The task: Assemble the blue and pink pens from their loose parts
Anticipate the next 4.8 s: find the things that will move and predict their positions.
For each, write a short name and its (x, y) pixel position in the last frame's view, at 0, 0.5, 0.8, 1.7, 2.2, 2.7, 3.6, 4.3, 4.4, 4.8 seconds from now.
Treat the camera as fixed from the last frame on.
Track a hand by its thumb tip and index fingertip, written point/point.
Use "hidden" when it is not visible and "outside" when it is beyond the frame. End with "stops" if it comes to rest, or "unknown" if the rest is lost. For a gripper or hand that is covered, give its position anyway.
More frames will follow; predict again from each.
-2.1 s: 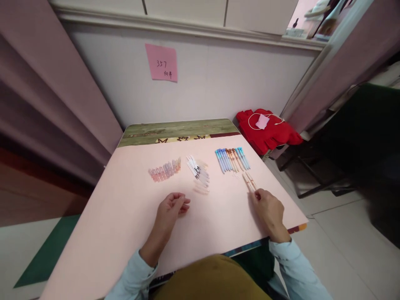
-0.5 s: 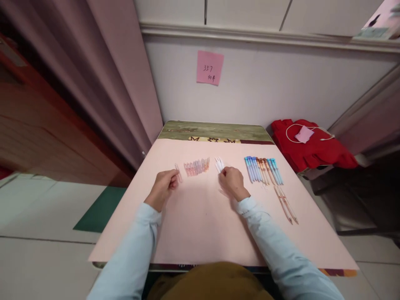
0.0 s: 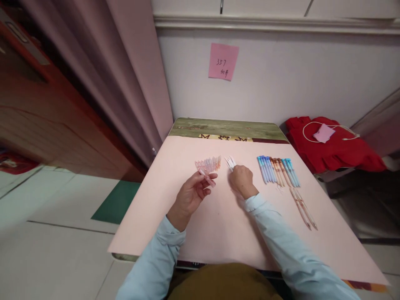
pink pen upper barrel: (207, 178) (211, 173) (216, 174) (222, 197) (211, 185) (208, 182) (216, 181) (225, 182) stops
white pen refill: (230, 167) (230, 181) (233, 184) (230, 198) (214, 182) (219, 181) (226, 183) (235, 187) stops
translucent pink pen lower barrel: hidden hidden hidden hidden (239, 194) (241, 191) (249, 193) (250, 194) (250, 194) (246, 191)
left hand: (206, 176)/(207, 176) (210, 171)/(210, 170) (215, 170)/(215, 171) (224, 193)/(221, 193) (207, 183)/(208, 181) (208, 178)/(210, 179) (216, 177)/(216, 179) (228, 178)/(227, 181) stops
right hand: (235, 173)/(236, 173) (240, 190)/(238, 193) (247, 192)/(244, 194) (236, 202)/(235, 191) (244, 197)/(244, 197) (248, 198)/(249, 198) (259, 199)/(255, 194) (259, 200)/(256, 191) (257, 198)/(255, 190) (254, 196)/(253, 190)

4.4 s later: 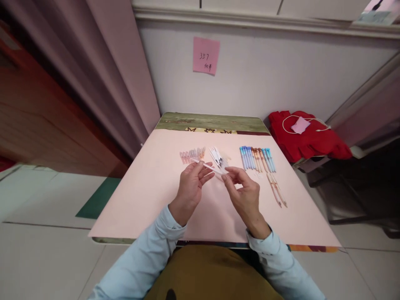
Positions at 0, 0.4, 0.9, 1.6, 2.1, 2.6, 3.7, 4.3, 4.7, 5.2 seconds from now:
pink pen upper barrel: (197, 162) (195, 161) (198, 161) (200, 162) (202, 161) (200, 160) (213, 160) (270, 180) (266, 181) (266, 181)
translucent pink pen lower barrel: (221, 173) (218, 171) (217, 172) (220, 175) (218, 171) (214, 172) (220, 177) (273, 194) stops
left hand: (203, 161)/(203, 163) (203, 161)/(203, 164) (205, 161)/(204, 164) (206, 164)/(206, 167) (208, 162)/(208, 165) (207, 161)/(206, 164) (217, 166)/(217, 169) (213, 177)/(210, 177) (182, 158)/(177, 160) (187, 157)/(181, 157)
right hand: (226, 176)/(225, 170) (224, 175)/(224, 171) (223, 175)/(222, 179) (220, 177)/(225, 174) (220, 174)/(222, 178) (218, 174)/(217, 183) (217, 183)/(218, 185) (272, 195)/(276, 197) (262, 190)/(266, 193) (239, 178)/(242, 179)

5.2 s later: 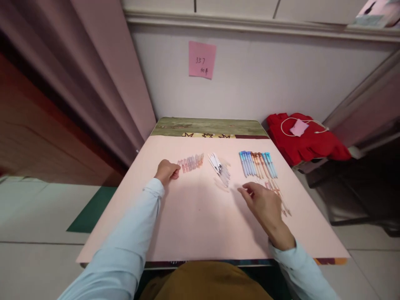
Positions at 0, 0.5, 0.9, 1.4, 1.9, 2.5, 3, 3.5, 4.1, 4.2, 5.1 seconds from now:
pink pen upper barrel: (179, 167) (172, 169) (184, 172) (200, 172) (205, 174) (193, 180) (184, 175) (181, 172) (182, 171) (182, 171) (193, 173)
white pen refill: hidden hidden (211, 164) (214, 187) (221, 188) (205, 183) (195, 176) (200, 178) (201, 178) (202, 178) (210, 180)
left hand: (186, 167)/(180, 167) (175, 169)/(167, 174) (185, 174)/(185, 174) (201, 168)/(201, 169) (206, 170)/(205, 171) (196, 179)/(197, 180) (185, 172)/(187, 174) (185, 169)/(187, 173) (188, 168)/(189, 172) (188, 168)/(189, 172) (200, 169)/(201, 173)
right hand: (241, 189)/(244, 189) (219, 170)/(218, 170) (217, 169)/(218, 171) (225, 200)/(223, 199) (233, 200)/(231, 199) (238, 182)/(238, 181) (227, 192)/(228, 191) (231, 195)/(230, 193) (232, 196)/(231, 195) (232, 196)/(231, 195) (228, 192)/(227, 189)

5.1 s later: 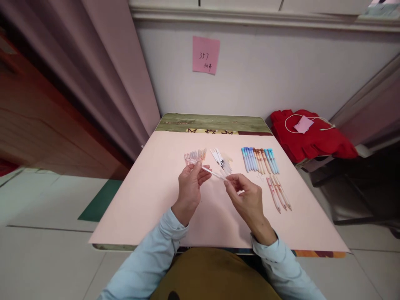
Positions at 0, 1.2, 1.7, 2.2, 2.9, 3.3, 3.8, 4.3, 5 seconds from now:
pink pen upper barrel: (195, 165) (199, 166) (197, 163) (197, 163) (209, 165) (251, 182) (270, 185) (268, 188) (268, 188)
translucent pink pen lower barrel: (223, 178) (219, 175) (216, 173) (215, 174) (220, 180) (257, 198) (277, 199) (275, 201) (273, 204)
left hand: (202, 161)/(202, 165) (205, 162)/(204, 167) (203, 160)/(203, 165) (205, 162)/(204, 167) (218, 165)/(216, 168) (235, 182)/(232, 180) (223, 180)/(220, 180) (190, 167)/(189, 167) (191, 157)/(184, 159)
right hand: (228, 183)/(227, 181) (220, 178)/(223, 174) (216, 177)/(220, 173) (215, 176)/(218, 178) (219, 183)/(221, 188) (255, 202)/(258, 207) (275, 198)/(286, 204) (277, 197)/(285, 198) (222, 174)/(223, 177)

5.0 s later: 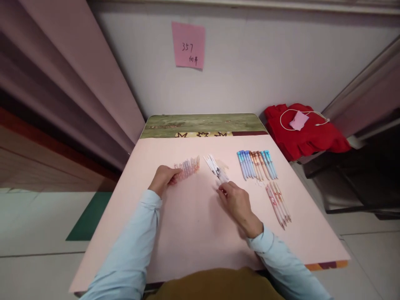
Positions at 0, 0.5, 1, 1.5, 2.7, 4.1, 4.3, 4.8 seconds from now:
pink pen upper barrel: (177, 172) (158, 165) (174, 168) (175, 171) (179, 167) (182, 169) stops
white pen refill: hidden hidden (205, 164) (204, 163) (200, 177) stops
left hand: (183, 170)/(176, 173) (161, 163)/(161, 166) (173, 163)/(172, 164) (174, 163)/(173, 165) (183, 164)/(181, 168) (188, 167)/(189, 170) (189, 167)/(189, 169) (191, 167)/(191, 169)
right hand: (220, 188)/(220, 191) (214, 168)/(215, 168) (213, 170)/(215, 171) (210, 172)/(211, 172) (215, 184)/(213, 187) (212, 184)/(211, 185) (212, 185)/(212, 187) (211, 182)/(210, 183)

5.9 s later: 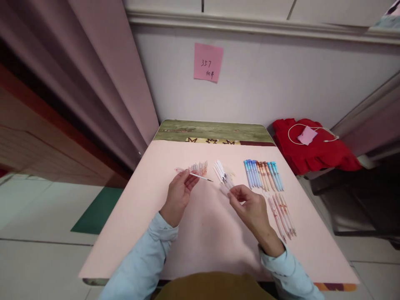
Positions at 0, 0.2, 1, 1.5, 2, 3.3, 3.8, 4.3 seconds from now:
pink pen upper barrel: (182, 171) (184, 171) (186, 170) (194, 172) (204, 175) (197, 172) stops
white pen refill: (201, 177) (203, 178) (206, 179) (213, 182) (217, 182) hidden hidden hidden
translucent pink pen lower barrel: (224, 190) (224, 190) (226, 191) (227, 189) (228, 188) (216, 182) (215, 187) (219, 186)
left hand: (189, 171)/(189, 171) (191, 171)/(190, 171) (195, 169)/(193, 172) (202, 171)/(201, 174) (213, 174)/(211, 176) (207, 174)/(205, 175) (207, 175)/(203, 177) (209, 175)/(207, 176)
right hand: (232, 194)/(232, 195) (231, 195)/(230, 193) (232, 195)/(229, 193) (230, 191)/(227, 187) (226, 187)/(227, 184) (221, 180)/(220, 194) (220, 185)/(217, 193) (224, 190)/(224, 188)

